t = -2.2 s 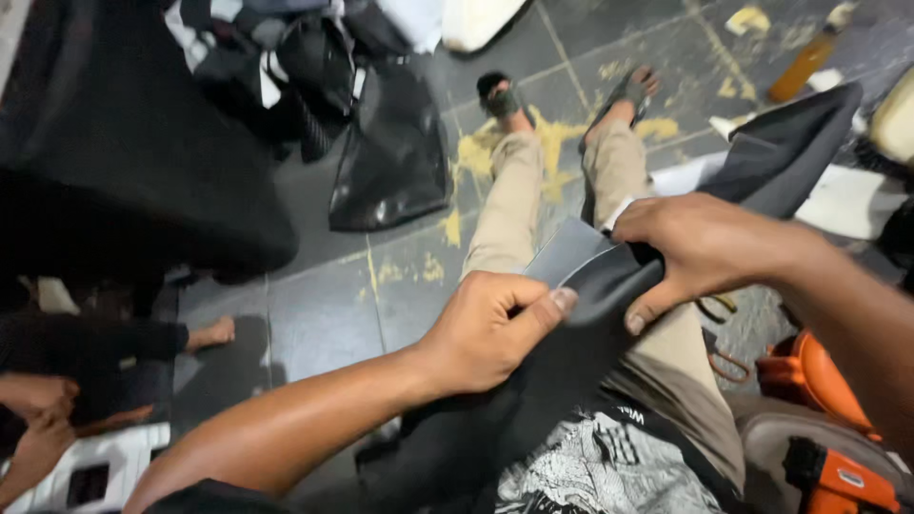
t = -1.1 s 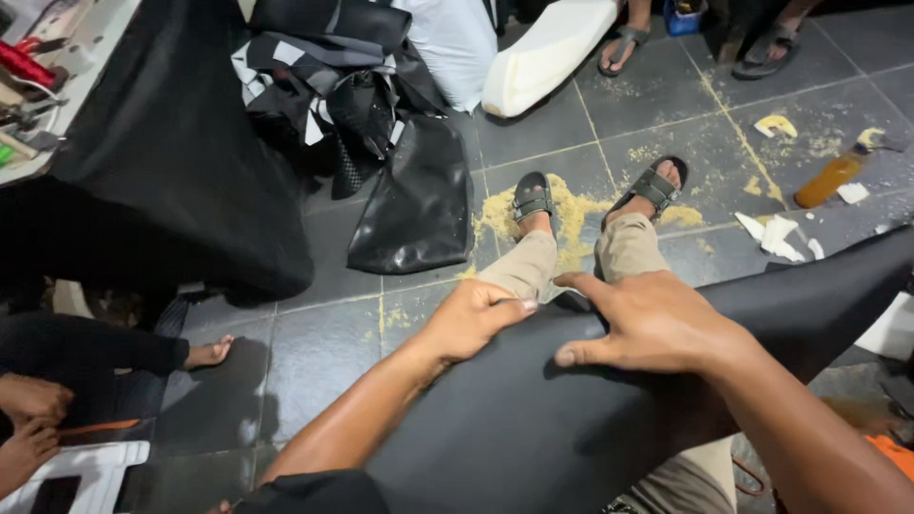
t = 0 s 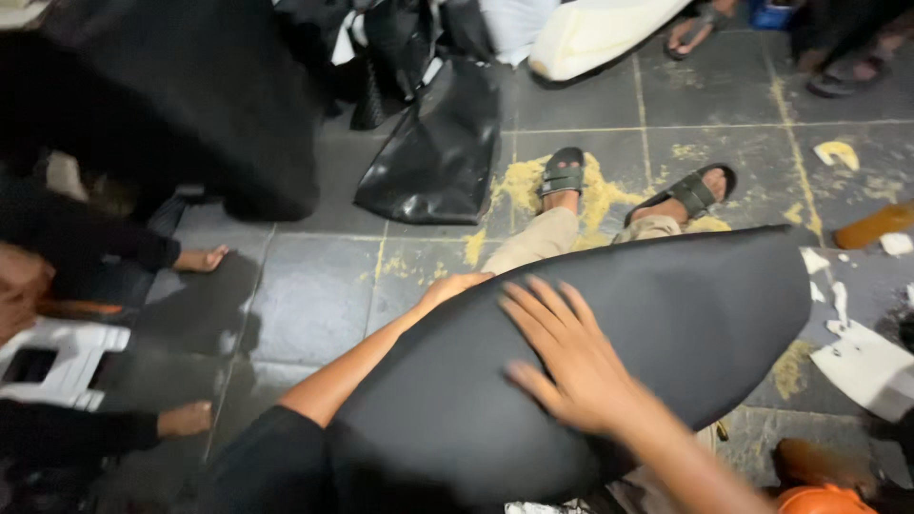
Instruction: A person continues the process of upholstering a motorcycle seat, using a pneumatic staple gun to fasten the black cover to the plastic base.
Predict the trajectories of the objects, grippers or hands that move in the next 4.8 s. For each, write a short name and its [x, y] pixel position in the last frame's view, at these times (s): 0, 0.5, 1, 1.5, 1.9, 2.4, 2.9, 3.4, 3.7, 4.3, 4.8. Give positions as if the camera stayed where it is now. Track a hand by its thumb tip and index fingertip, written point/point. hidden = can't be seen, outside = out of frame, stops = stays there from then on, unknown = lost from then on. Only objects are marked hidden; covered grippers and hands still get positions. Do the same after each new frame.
motorcycle seat with black cover: [571, 364] [572, 370] [562, 310] [580, 285] [571, 282] [568, 287] [561, 281] [560, 280] [558, 274] [560, 272] [570, 277]
orange pneumatic staple gun: outside outside outside outside outside [748, 477] [658, 338] [668, 361] [641, 348] [779, 508] outside
left hand: [486, 302]/[498, 289] [480, 282]/[481, 274] [534, 361]/[584, 301] [559, 420]/[587, 400] [537, 424]/[579, 394] [542, 436]/[583, 398] [559, 413]/[581, 399] [558, 413]/[578, 396] [555, 398]/[573, 384] [585, 425]/[595, 379] [584, 382]/[610, 336]
right hand: [509, 375]/[502, 311] [443, 303]/[467, 309] [591, 291]/[601, 317] [600, 401]/[612, 403] outside outside [651, 417]/[681, 449] [672, 450]/[695, 472] [638, 435]/[653, 445] outside outside

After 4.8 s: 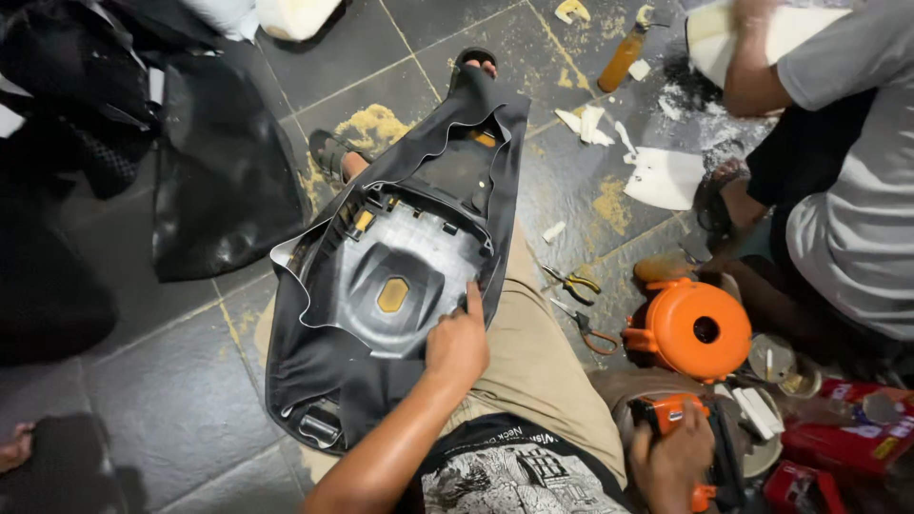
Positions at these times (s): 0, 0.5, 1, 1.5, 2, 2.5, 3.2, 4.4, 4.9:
motorcycle seat with black cover: [407, 257] [434, 369] [387, 346] [413, 256] [422, 258] [416, 264] stops
orange pneumatic staple gun: [685, 435] [690, 436] [696, 438] [704, 439] [674, 418] [665, 377] [470, 329] [515, 324] [492, 313]
left hand: [470, 343]/[469, 290] [395, 389]/[403, 338] [374, 363]/[337, 276] [438, 361]/[456, 337] [433, 375]/[464, 351] [450, 366]/[469, 329] [455, 373]/[465, 364] [457, 379]/[464, 360] [455, 381]/[462, 364]
right hand: [646, 433]/[691, 409] [459, 380]/[455, 327] [374, 308]/[404, 308] [458, 306]/[475, 316] [654, 453]/[712, 421] [688, 401]/[674, 399] [521, 365]/[546, 404] [562, 366]/[580, 392] [537, 357]/[561, 380]

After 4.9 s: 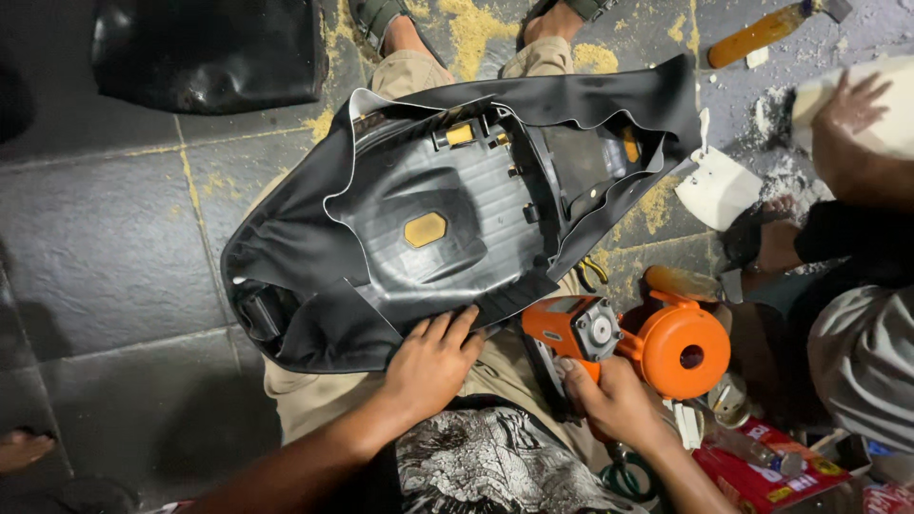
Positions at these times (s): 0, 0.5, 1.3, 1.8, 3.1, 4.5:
orange pneumatic staple gun: [574, 340] [594, 352] [587, 331] [613, 344] [609, 321] [646, 327]
left hand: [468, 359]/[480, 342] [481, 353]/[495, 341] [475, 350]/[503, 331] [471, 353]/[499, 334] [467, 364]/[497, 335] [531, 324]/[537, 308]
right hand: [569, 369]/[584, 400] [589, 385]/[575, 376] [578, 364]/[597, 388] [598, 376]/[587, 352] [595, 354]/[589, 344] [621, 346]/[646, 388]

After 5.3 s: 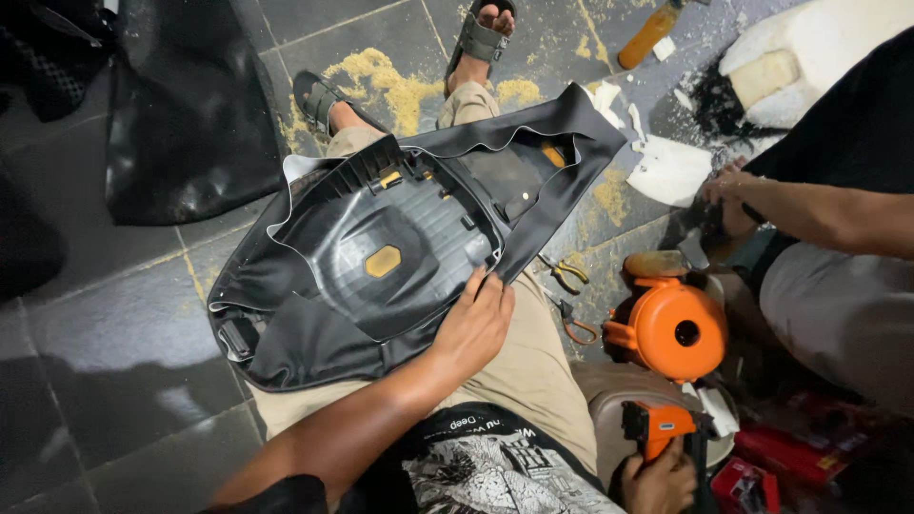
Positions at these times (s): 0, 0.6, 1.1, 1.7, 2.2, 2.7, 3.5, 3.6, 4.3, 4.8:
motorcycle seat with black cover: [414, 231] [430, 235] [649, 210] [710, 437] [378, 443] [425, 363] [421, 402] [417, 394] [419, 314] [400, 292]
orange pneumatic staple gun: [664, 435] [687, 457] stops
left hand: [507, 324]/[511, 293] [427, 336]/[437, 282] outside [444, 482]/[455, 465] outside [417, 481]/[376, 465] [433, 404]/[428, 431] [424, 393]/[416, 418] [385, 265]/[328, 329] [363, 275]/[341, 331]
right hand: [639, 464]/[688, 439] [597, 277]/[613, 259] unknown

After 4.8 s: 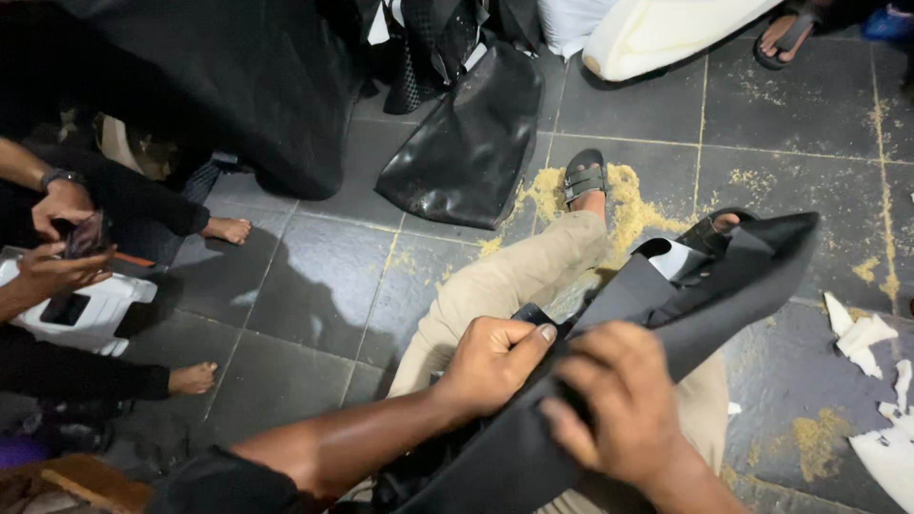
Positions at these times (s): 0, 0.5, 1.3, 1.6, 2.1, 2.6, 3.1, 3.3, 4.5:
motorcycle seat with black cover: [578, 371] [570, 382] [595, 358] [601, 315] [580, 338] [565, 332] [563, 330] [565, 330] [571, 335]
orange pneumatic staple gun: outside outside outside outside outside outside [573, 482] [568, 481] [627, 480]
left hand: [552, 337]/[509, 366] [559, 376]/[523, 399] [643, 454]/[606, 464] [579, 403]/[559, 414] [629, 457]/[617, 474] [637, 464]/[591, 463] [635, 465]/[591, 474] [634, 464]/[595, 476] [613, 465]/[611, 477]
right hand: [551, 411]/[563, 377] [483, 453]/[516, 426] [588, 480]/[625, 450] outside outside outside outside outside outside

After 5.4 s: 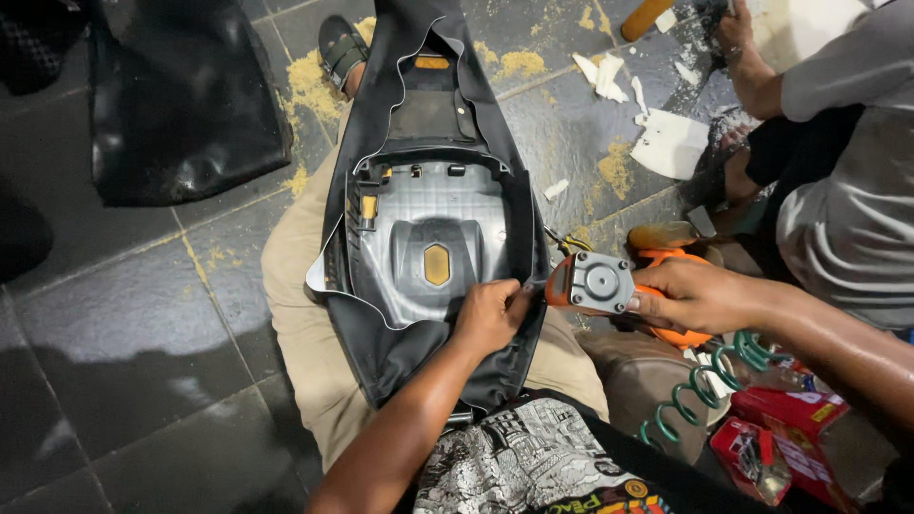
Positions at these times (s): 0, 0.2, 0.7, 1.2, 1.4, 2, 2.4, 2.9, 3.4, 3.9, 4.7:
motorcycle seat with black cover: [433, 221] [431, 222] [430, 226] [432, 223] [433, 225] [431, 226] [443, 218] [450, 229] [477, 336] [464, 351] [463, 341]
orange pneumatic staple gun: [603, 286] [592, 281] [600, 262] [591, 253] [575, 247] [693, 266] [691, 379] [752, 426] stops
left hand: [531, 297]/[505, 318] [528, 304]/[511, 318] [525, 311]/[515, 321] [529, 317]/[513, 330] [529, 318]/[513, 331] [524, 315]/[511, 323] [564, 332]/[545, 279] [542, 340]/[538, 282] [394, 420]/[412, 352] [566, 343]/[517, 344] [571, 339]/[531, 326]
right hand: [632, 311]/[657, 321] [619, 308]/[639, 313] [639, 282]/[674, 301] [629, 274]/[670, 288] [610, 268]/[655, 277] [716, 284]/[750, 312] [681, 415]/[697, 381] [625, 364]/[659, 337] [589, 269]/[563, 247] [594, 280]/[575, 274] [594, 277]/[574, 269]

